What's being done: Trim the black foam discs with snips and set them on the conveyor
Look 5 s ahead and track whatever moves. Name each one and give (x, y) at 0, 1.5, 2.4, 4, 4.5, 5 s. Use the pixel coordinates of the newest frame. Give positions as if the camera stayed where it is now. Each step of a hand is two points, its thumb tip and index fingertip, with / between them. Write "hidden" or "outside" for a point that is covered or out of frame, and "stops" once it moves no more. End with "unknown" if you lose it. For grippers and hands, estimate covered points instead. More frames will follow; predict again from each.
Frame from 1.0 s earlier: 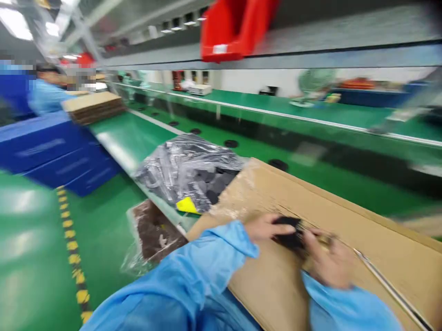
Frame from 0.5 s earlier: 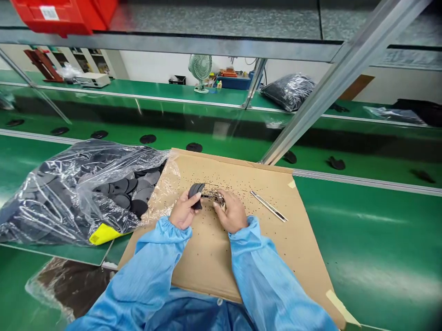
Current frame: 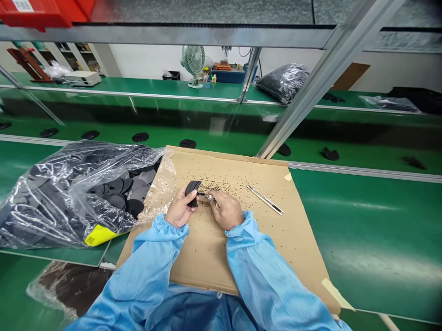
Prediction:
metal snips with cream handles: (211, 199) (205, 207) (204, 212) (229, 199) (137, 202) (180, 177)
black slotted foam piece: (192, 192) (192, 199) (196, 205) (191, 191) (192, 194) (193, 197)
left hand: (198, 191)/(194, 187) (196, 191)/(197, 186) (201, 196)/(203, 192) (188, 183)/(184, 184) unknown
right hand: (212, 201)/(207, 194) (206, 212)/(199, 202) (210, 217)/(199, 209) (223, 192)/(220, 191) (138, 205)/(138, 199) (170, 182)/(168, 173)

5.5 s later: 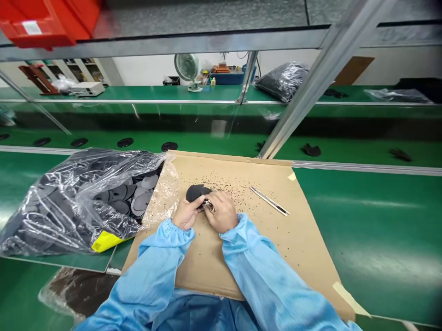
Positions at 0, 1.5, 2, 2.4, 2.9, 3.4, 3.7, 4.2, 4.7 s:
metal snips with cream handles: (209, 204) (220, 200) (221, 200) (220, 203) (221, 203) (216, 206) (214, 209) (229, 199) (235, 196)
black slotted foam piece: (198, 204) (205, 206) (205, 206) (206, 209) (207, 210) (205, 200) (204, 201) (196, 156) (199, 147)
black foam disc: (198, 193) (202, 197) (202, 197) (202, 199) (204, 199) (204, 197) (203, 198) (196, 154) (199, 146)
left hand: (205, 196)/(204, 192) (208, 202)/(205, 197) (207, 201)/(206, 195) (208, 203)/(206, 198) (208, 203)/(206, 198) (203, 196)/(203, 198) (204, 198)/(206, 197) (199, 159)/(196, 152) (198, 215)/(193, 183)
right hand: (206, 204)/(203, 199) (211, 200)/(216, 203) (211, 199)/(214, 200) (208, 201)/(213, 205) (209, 201)/(216, 209) (211, 203)/(205, 202) (211, 204)/(204, 202) (224, 193)/(220, 195) (229, 191)/(224, 194)

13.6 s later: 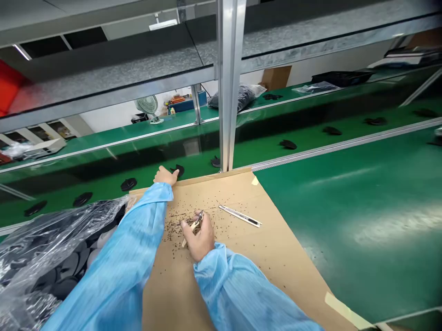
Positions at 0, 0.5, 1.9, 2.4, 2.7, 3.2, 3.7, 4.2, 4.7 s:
metal snips with cream handles: (195, 223) (198, 221) (170, 238) (172, 236) (176, 233) (172, 242) (166, 247) (167, 246) (169, 246)
black slotted foam piece: (178, 171) (177, 174) (148, 236) (149, 236) (148, 230) (150, 233) (152, 240) (153, 240) (156, 241)
left hand: (180, 172)/(167, 170) (171, 171)/(169, 171) (148, 229)/(148, 228) (150, 230)/(149, 228) (148, 232)/(144, 221) (148, 227)/(149, 224) (154, 228)/(157, 226) stops
right hand: (184, 222)/(194, 213) (189, 218)/(200, 206) (168, 246)/(168, 232) (174, 242)/(169, 234) (174, 239)/(172, 230) (168, 249)/(165, 236) (167, 254)/(164, 240) (169, 253)/(166, 240) (173, 252)/(168, 243)

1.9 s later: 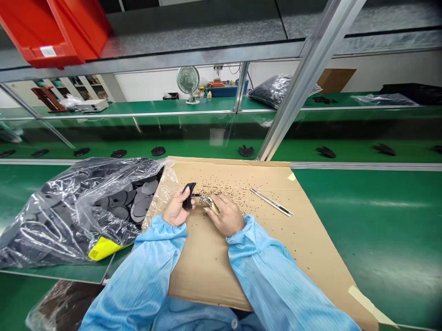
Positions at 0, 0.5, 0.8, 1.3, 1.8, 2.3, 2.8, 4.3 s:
metal snips with cream handles: (208, 201) (208, 201) (213, 199) (208, 205) (202, 208) (203, 208) (204, 208) (190, 180)
left hand: (192, 188)/(190, 188) (193, 189)/(190, 188) (192, 190)/(187, 182) (191, 187)/(191, 185) (196, 189)/(196, 189) (197, 190)/(197, 190) (198, 190)/(197, 190) (191, 182)/(198, 185)
right hand: (206, 207)/(206, 196) (210, 206)/(206, 199) (211, 203)/(209, 196) (205, 209)/(203, 199) (203, 214)/(201, 202) (204, 213)/(202, 203) (208, 213)/(202, 205) (176, 188)/(180, 186)

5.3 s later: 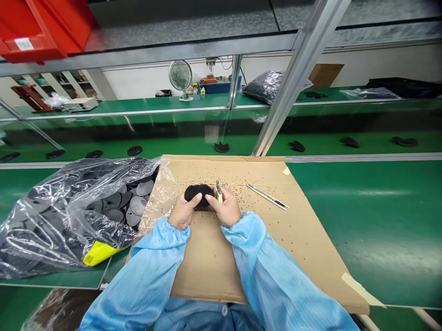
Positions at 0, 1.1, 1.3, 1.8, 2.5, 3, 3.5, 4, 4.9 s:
metal snips with cream handles: (219, 192) (212, 199) (211, 201) (218, 193) (221, 193) (221, 192) (228, 192) (222, 191) (228, 188)
black slotted foam piece: (200, 202) (199, 199) (198, 200) (199, 202) (203, 205) (196, 197) (187, 189) (174, 140) (182, 149)
black foam disc: (199, 194) (198, 196) (197, 197) (199, 199) (203, 202) (196, 195) (187, 188) (174, 139) (182, 149)
black slotted foam piece: (221, 147) (221, 147) (221, 147) (221, 147) (221, 147) (221, 147) (221, 147) (221, 147) (201, 162)
left hand: (203, 194)/(204, 188) (199, 194)/(203, 196) (198, 194)/(198, 191) (199, 202)/(197, 202) (203, 207)/(203, 206) (202, 202)/(190, 201) (190, 188)/(186, 184) (180, 147)/(175, 139) (196, 156)/(192, 154)
right hand: (207, 195)/(208, 189) (205, 199)/(202, 197) (204, 200)/(201, 197) (209, 196)/(209, 192) (212, 197)/(213, 190) (213, 197)/(211, 191) (215, 193)/(215, 188) (216, 189)/(216, 187) (220, 186)/(218, 184)

